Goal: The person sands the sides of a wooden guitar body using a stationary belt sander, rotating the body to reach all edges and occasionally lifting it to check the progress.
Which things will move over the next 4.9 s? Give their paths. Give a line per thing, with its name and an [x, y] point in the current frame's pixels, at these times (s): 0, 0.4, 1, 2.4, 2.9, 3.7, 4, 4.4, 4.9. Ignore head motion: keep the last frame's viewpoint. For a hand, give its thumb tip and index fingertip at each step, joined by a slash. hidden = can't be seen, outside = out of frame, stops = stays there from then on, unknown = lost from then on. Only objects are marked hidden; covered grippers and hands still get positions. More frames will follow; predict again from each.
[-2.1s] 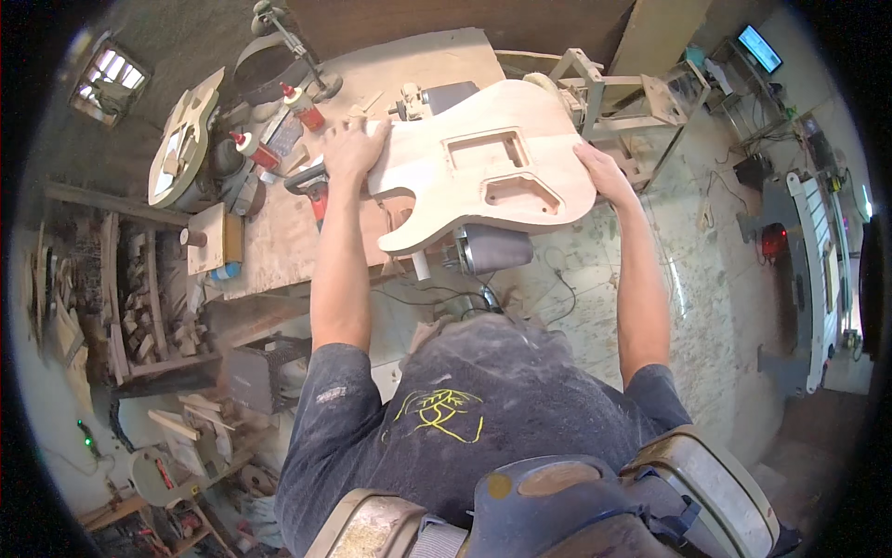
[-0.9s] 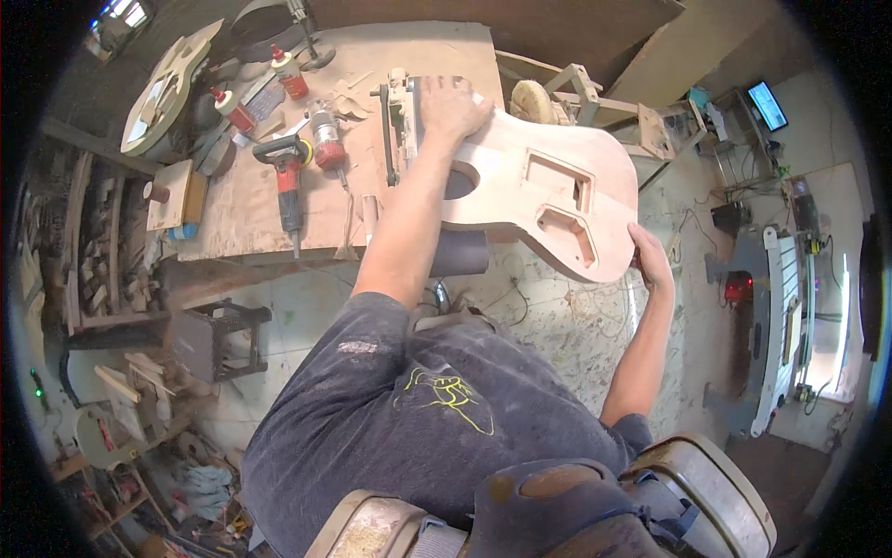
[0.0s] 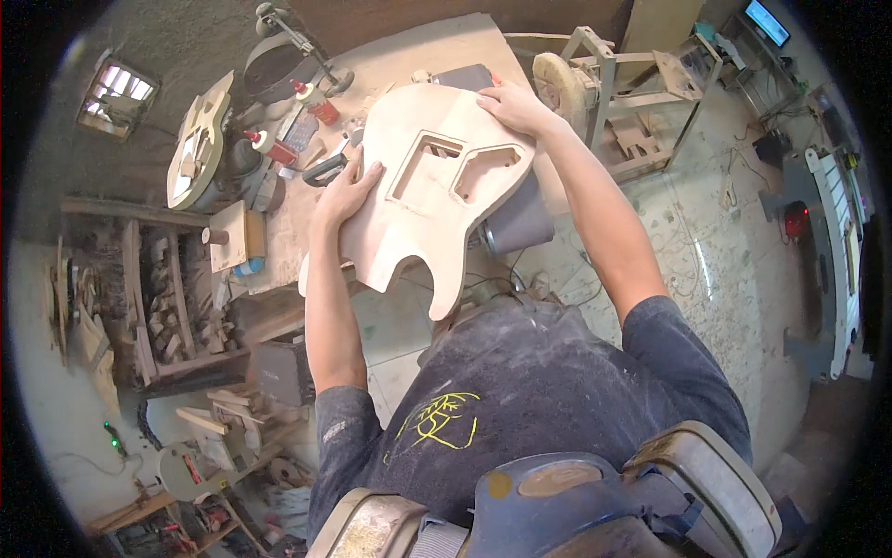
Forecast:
unfinished wooden guitar body with routed cavities: [422, 184] [431, 183] [413, 188] [432, 179] [472, 169] [414, 182] [443, 171] [483, 166] [518, 155]
left hand: [380, 165]/[358, 155] [390, 162]/[366, 138] [378, 174]/[347, 147] [400, 162]/[378, 128] [449, 148]/[428, 109] [382, 168]/[355, 138] [416, 154]/[392, 120] [460, 148]/[434, 114] [477, 120]/[453, 107]
right hand: [480, 101]/[478, 97] [490, 102]/[489, 96] [470, 103]/[472, 97] [509, 111]/[512, 104] [562, 116]/[563, 114] [482, 110]/[485, 103] [524, 109]/[524, 105] [576, 124]/[576, 120] [627, 160]/[618, 160]

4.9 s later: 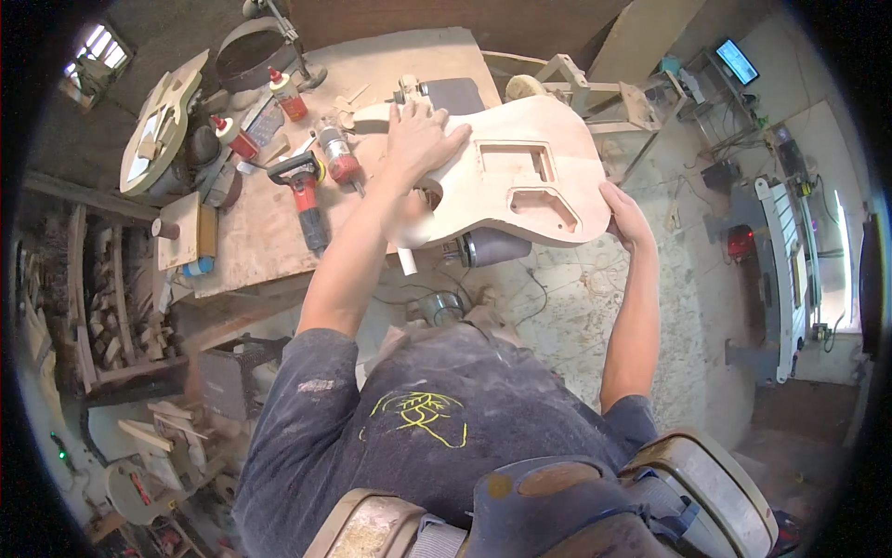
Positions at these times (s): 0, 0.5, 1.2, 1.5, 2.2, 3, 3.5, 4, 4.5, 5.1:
unfinished wooden guitar body with routed cavities: [499, 170] [549, 170] [560, 173] [552, 164] [466, 177] [385, 188] [415, 181] [465, 176] [385, 58] [365, 15]
left hand: [466, 130]/[439, 114] [533, 124]/[510, 106] [541, 127]/[515, 107] [531, 120]/[506, 96] [443, 144]/[397, 158] [355, 185]/[322, 149] [384, 172]/[356, 132] [442, 163]/[424, 122] [420, 108]/[481, 138] [418, 69]/[452, 95]
right hand: [602, 184]/[590, 183] [640, 212]/[629, 205] [649, 204]/[638, 199] [644, 189]/[634, 183] [559, 137]/[556, 139] [453, 117]/[460, 119] [491, 124]/[497, 124] [557, 146]/[562, 151] [805, 90]/[750, 15] [419, 229]/[427, 189]

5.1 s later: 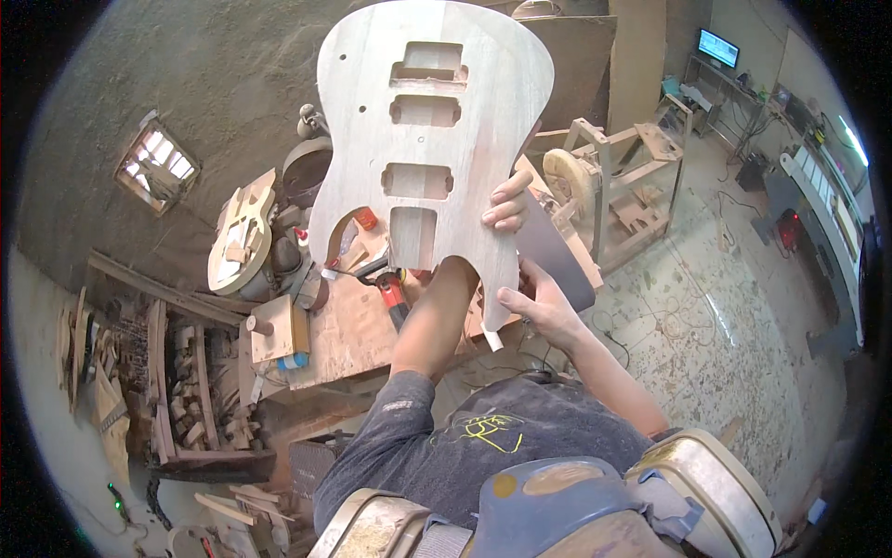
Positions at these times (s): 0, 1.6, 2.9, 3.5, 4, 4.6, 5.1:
unfinished wooden guitar body with routed cavities: [422, 133] [458, 141] [485, 162] [497, 175] [515, 177] [518, 169] [513, 170]
left hand: [471, 168]/[501, 183] [494, 174]/[522, 190] [362, 134]/[378, 116] [345, 146]/[360, 123] [351, 151]/[370, 140] [356, 176]/[376, 158] [354, 176]/[386, 159]
right hand: [500, 289]/[500, 261] [513, 300]/[490, 276] [622, 241]/[587, 242] [663, 197]/[625, 195] [675, 160]/[640, 164] [669, 132]/[638, 133] [666, 137]/[644, 133]

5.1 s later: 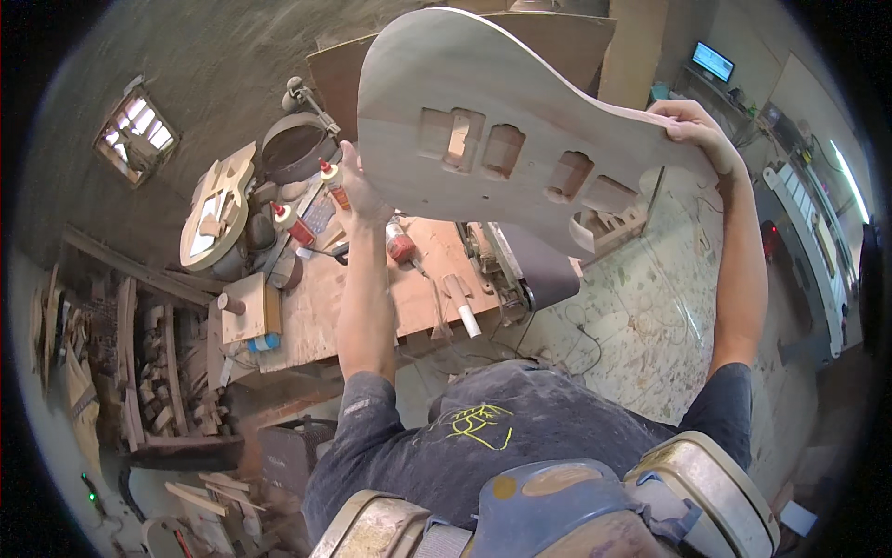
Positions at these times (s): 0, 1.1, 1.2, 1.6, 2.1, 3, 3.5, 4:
unfinished wooden guitar body with routed cavities: [516, 151] [509, 229] [510, 230] [551, 212] [531, 220] [565, 215] [539, 219] [550, 226]
left hand: [346, 145]/[381, 130] [432, 182]/[425, 174] [454, 181]/[437, 173] [499, 170]/[483, 155] [473, 180]/[455, 163] [524, 172]/[508, 154] [495, 175]/[467, 160] [516, 175]/[496, 154]
right hand: [670, 135]/[646, 130] [606, 251]/[606, 223] [611, 250]/[609, 222] [650, 230]/[643, 205] [635, 236]/[627, 204] [664, 253]/[663, 225] [644, 240]/[640, 212] [655, 272]/[653, 253]

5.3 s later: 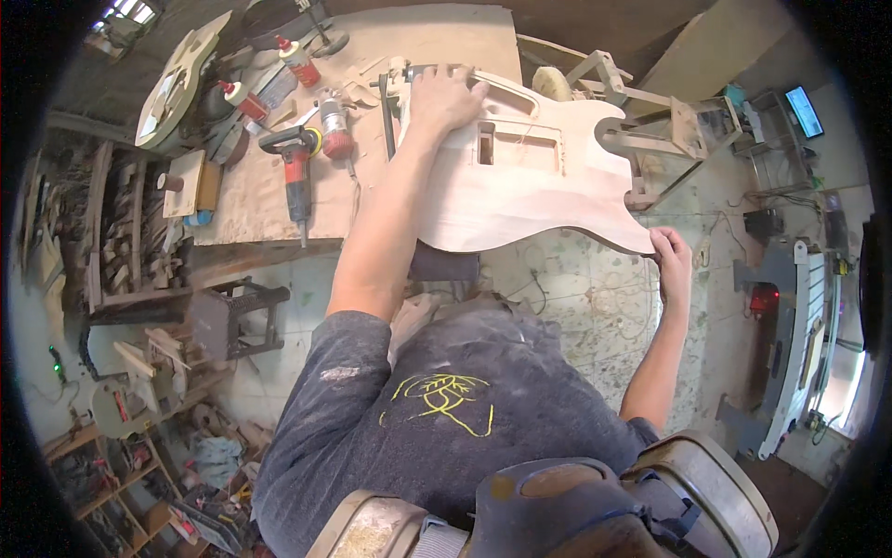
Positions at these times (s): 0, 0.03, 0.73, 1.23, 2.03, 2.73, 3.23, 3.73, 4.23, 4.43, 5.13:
unfinished wooden guitar body with routed cavities: [519, 170] [515, 170] [502, 181] [516, 183] [499, 170] [392, 158] [372, 159] [341, 158] [338, 158] [341, 159] [346, 157]
left hand: [485, 87]/[466, 64] [480, 86]/[462, 65] [489, 82]/[476, 70] [504, 86]/[491, 71] [457, 78]/[444, 72] [342, 74]/[329, 88] [330, 81]/[327, 88] [306, 79]/[302, 92] [303, 79]/[301, 92] [305, 80]/[305, 88] [308, 82]/[307, 86]
right hand: [655, 231]/[649, 233] [653, 231]/[647, 232] [624, 285]/[614, 281] [635, 289]/[625, 285] [638, 243]/[633, 252] [543, 203]/[552, 206] [528, 204]/[537, 208] [485, 202]/[499, 205] [481, 200]/[495, 204] [486, 200]/[500, 205] [489, 203]/[505, 204]

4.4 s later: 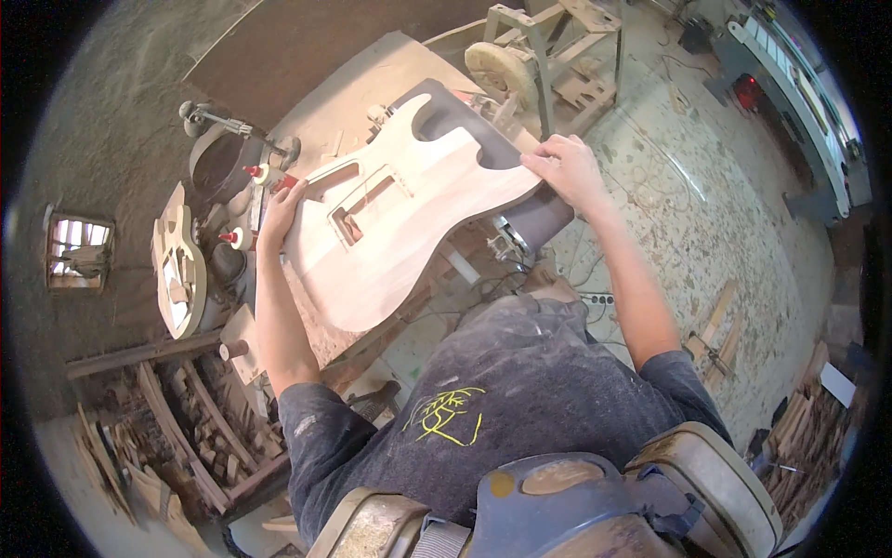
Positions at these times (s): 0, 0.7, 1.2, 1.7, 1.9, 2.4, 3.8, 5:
unfinished wooden guitar body with routed cavities: [386, 216] [389, 213] [447, 179] [513, 143] [533, 132] [534, 133] [540, 129] [411, 198]
left hand: [301, 181]/[301, 191] [303, 183]/[302, 190] [354, 140]/[346, 139] [425, 95]/[406, 89] [447, 84]/[427, 80] [440, 91]/[421, 89] [453, 80]/[436, 78] [318, 164]/[317, 173]
right hand: [528, 160]/[538, 158] [532, 160]/[540, 155] [592, 121]/[587, 125] [652, 124]/[647, 124] [665, 118]/[659, 119] [656, 105]/[650, 108] [668, 116]/[663, 121] [559, 155]/[568, 155]

